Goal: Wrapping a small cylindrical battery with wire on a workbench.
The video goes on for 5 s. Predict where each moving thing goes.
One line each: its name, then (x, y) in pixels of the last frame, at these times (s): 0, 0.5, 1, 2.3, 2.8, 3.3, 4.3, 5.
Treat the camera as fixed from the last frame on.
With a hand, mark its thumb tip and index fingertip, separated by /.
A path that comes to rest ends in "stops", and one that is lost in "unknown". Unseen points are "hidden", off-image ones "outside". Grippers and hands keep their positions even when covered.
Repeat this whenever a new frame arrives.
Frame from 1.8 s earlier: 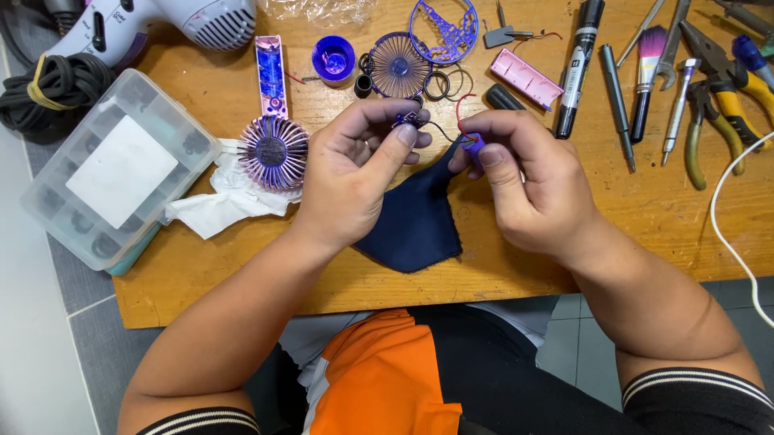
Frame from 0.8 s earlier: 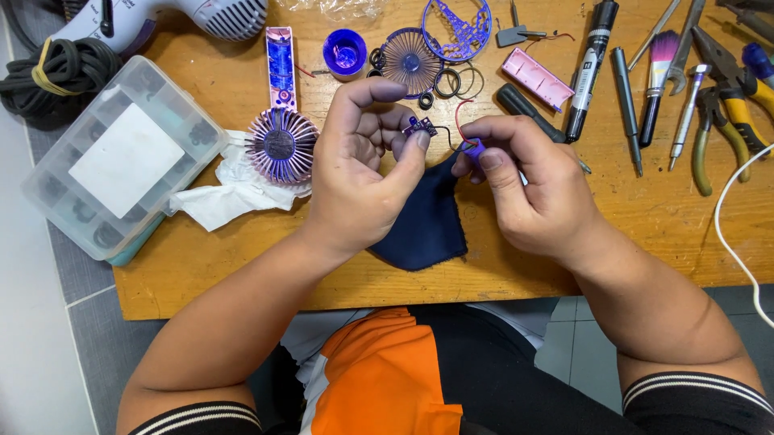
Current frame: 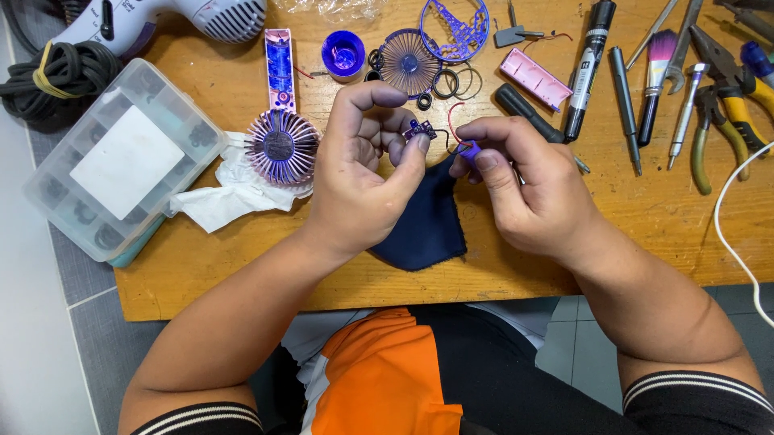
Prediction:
purple cylindrical battery with wired circuit board: (469, 152) (473, 152) (473, 164) (461, 177) (464, 179) (438, 158) (457, 162) (460, 181)
short red wire: (451, 117) (456, 114) (498, 121) (509, 158) (517, 177) (474, 147) hidden hidden
left hand: (423, 140)/(401, 101) (427, 138)/(398, 86) (469, 199)/(466, 137) (463, 185)/(483, 185) (465, 192)/(480, 193) (445, 173)/(450, 145) (451, 172)/(464, 140) (456, 178)/(479, 170)
right hand: (481, 154)/(463, 133) (483, 152)/(460, 129) (495, 151)/(475, 139) (484, 166)/(485, 170) (486, 181)/(492, 181) (472, 170)/(490, 117) (479, 163)/(491, 166) (491, 161)/(494, 166)

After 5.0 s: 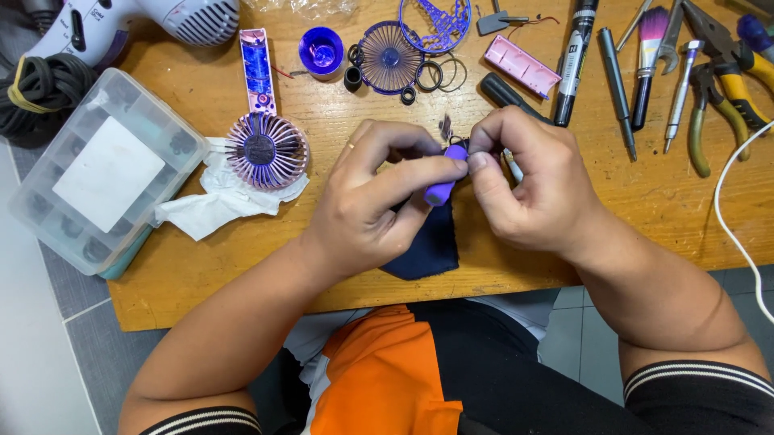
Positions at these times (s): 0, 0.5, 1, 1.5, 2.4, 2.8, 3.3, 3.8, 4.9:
purple cylindrical battery with wired circuit board: (445, 176) (448, 162) (438, 148) (458, 182) (437, 160) (467, 175) (435, 156) (468, 166) (465, 169)
left hand: (440, 174)/(461, 165) (447, 180)/(436, 138) (421, 172)/(443, 153) (429, 196)/(470, 194) (440, 189)/(411, 152) (423, 194)/(468, 190) (413, 172)/(446, 133) (451, 201)/(461, 196) (443, 205)/(481, 187)
right hand: (477, 154)/(481, 159) (484, 160)/(488, 163) (464, 179)/(468, 184) (492, 150)/(492, 152) (463, 180)/(467, 180) (498, 150)/(500, 153) (460, 181)/(470, 185) (496, 156)/(501, 160) (495, 167)/(502, 172)

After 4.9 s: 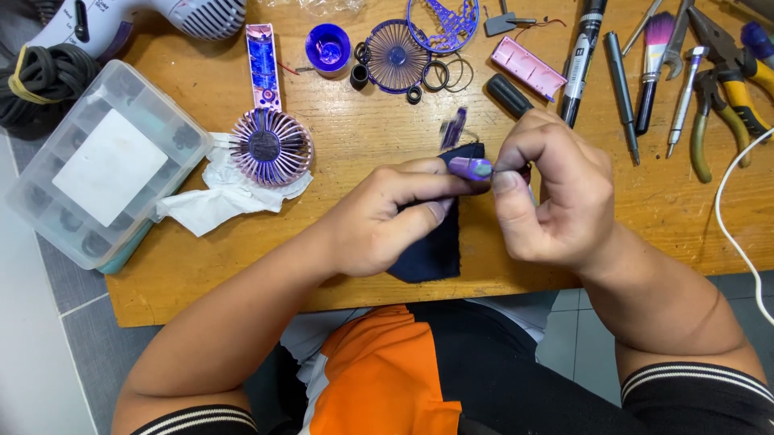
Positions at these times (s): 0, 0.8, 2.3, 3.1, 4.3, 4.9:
purple cylindrical battery with wired circuit board: (470, 169) (428, 182) (423, 134) (439, 148) (443, 172) (430, 137)
left hand: (448, 205)/(486, 188) (452, 179)/(435, 117) (419, 139)/(426, 126) (436, 162)/(442, 148) (452, 187)/(441, 165) (426, 146)/(442, 139)
right hand: (502, 168)/(509, 173) (504, 130)/(503, 132) (451, 177)/(453, 176) outside (484, 135)/(482, 87) (530, 99)/(516, 47)

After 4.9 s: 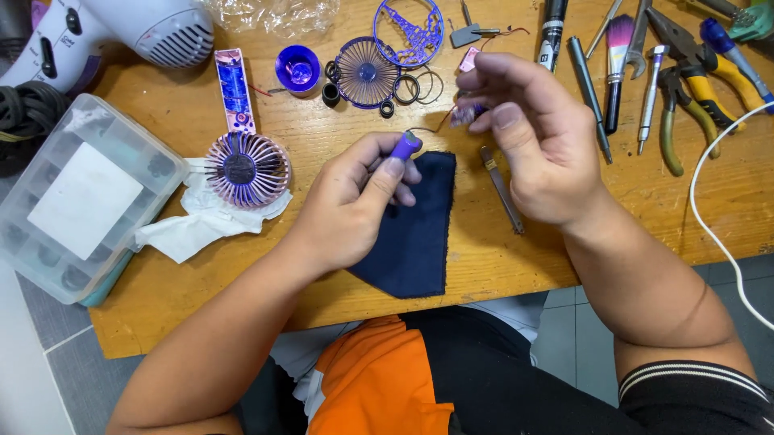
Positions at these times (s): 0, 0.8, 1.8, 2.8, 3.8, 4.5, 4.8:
purple cylindrical battery with wired circuit board: (403, 152) (446, 219) (455, 255) (452, 244) (412, 161) (401, 148) (397, 145)
small black rubber O-ring: hidden hidden hidden hidden (444, 123) (436, 148) (432, 137)
left hand: (401, 160)/(417, 151) (449, 237)/(452, 225) (459, 271)/(461, 251) (458, 258)/(459, 241) (404, 168)/(413, 148) (392, 157)/(399, 138) (393, 160)/(386, 143)
right hand: (496, 110)/(479, 60) (454, 115)/(451, 94) (369, 60)/(353, 28) (369, 73)/(366, 68) (448, 119)/(447, 106) (442, 147)/(435, 134) (426, 163)/(434, 127)

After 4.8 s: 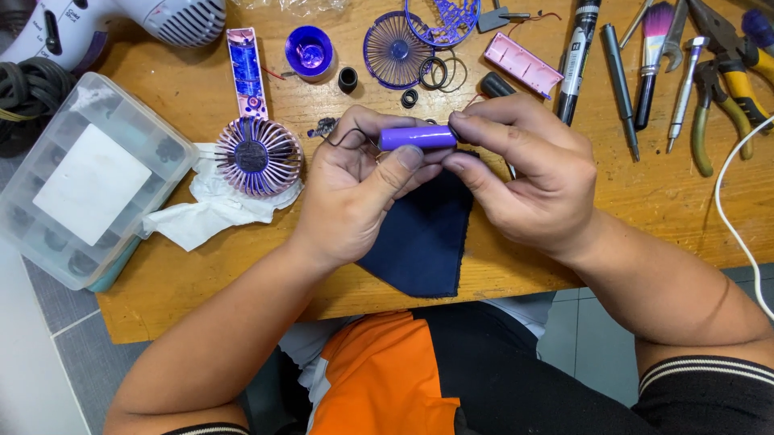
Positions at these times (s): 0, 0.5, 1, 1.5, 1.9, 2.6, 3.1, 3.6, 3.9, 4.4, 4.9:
purple cylindrical battery with wired circuit board: (417, 138) (472, 166) (450, 173) (448, 173) (451, 169) (441, 162) (439, 157) (447, 166) (452, 169) (450, 147) (455, 148)
small black rubber O-ring: (455, 130) (496, 139) (466, 156) (469, 153) (464, 150) (449, 143) (445, 146) (455, 159) (461, 167) (476, 147) (456, 147)
left hand: (413, 154)/(405, 136) (442, 270)/(464, 148) (446, 191)/(460, 128) (447, 192)/(457, 141) (447, 193)/(451, 142) (441, 184)/(437, 149) (435, 179)/(429, 156) (434, 182)/(425, 160) (433, 175)/(430, 169) (423, 165)/(426, 134) (425, 169)/(427, 137)
right hand: (447, 158)/(458, 121) (496, 157)/(491, 125) (470, 174)/(463, 143) (466, 173)/(471, 145) (468, 166)/(470, 140) (456, 158)/(465, 153) (451, 161)/(459, 153) (467, 172)/(444, 131) (465, 184)/(453, 148) (472, 165)/(475, 129) (466, 173)/(481, 124)

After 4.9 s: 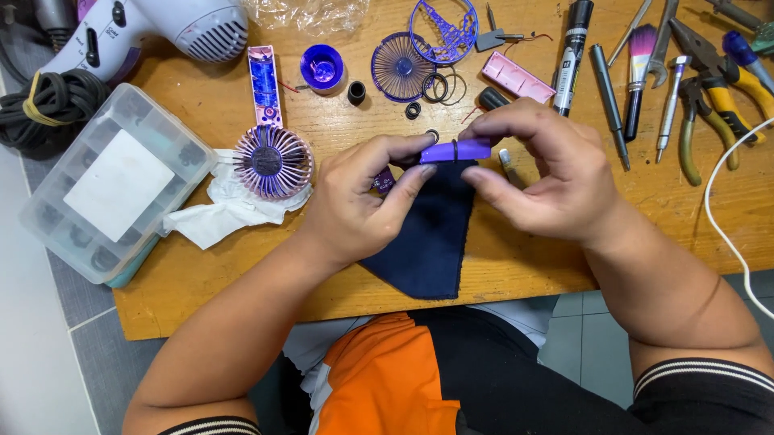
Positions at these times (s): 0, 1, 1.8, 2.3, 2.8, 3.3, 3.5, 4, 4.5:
purple cylindrical battery with wired circuit board: (455, 151) (465, 167) (462, 162) (418, 117) (425, 121) (438, 130) (442, 133) (444, 155) (448, 159)
small black rubber O-ring: (456, 150) (450, 170) (439, 163) (400, 128) (398, 130) (408, 140) (412, 143) hidden hidden
small black rubber O-ring: (432, 135) (432, 135) (432, 135) (432, 135) (454, 127) (482, 117) (492, 127) (474, 140) (469, 140)
left hand: (427, 170)/(429, 142) (439, 183)/(446, 156) (442, 180)/(440, 150) (413, 145)/(397, 120) (387, 133)/(400, 121) (399, 147)/(410, 128) (402, 152)/(411, 132) (422, 173)/(449, 136) (436, 180)/(451, 141)
right hand: (465, 174)/(479, 128) (448, 182)/(445, 155) (452, 176)/(457, 148) (448, 135)/(448, 121) (444, 148)/(447, 135) (496, 114)/(489, 113) (496, 124)/(495, 108) (480, 137)/(490, 128) (475, 137)/(475, 133)

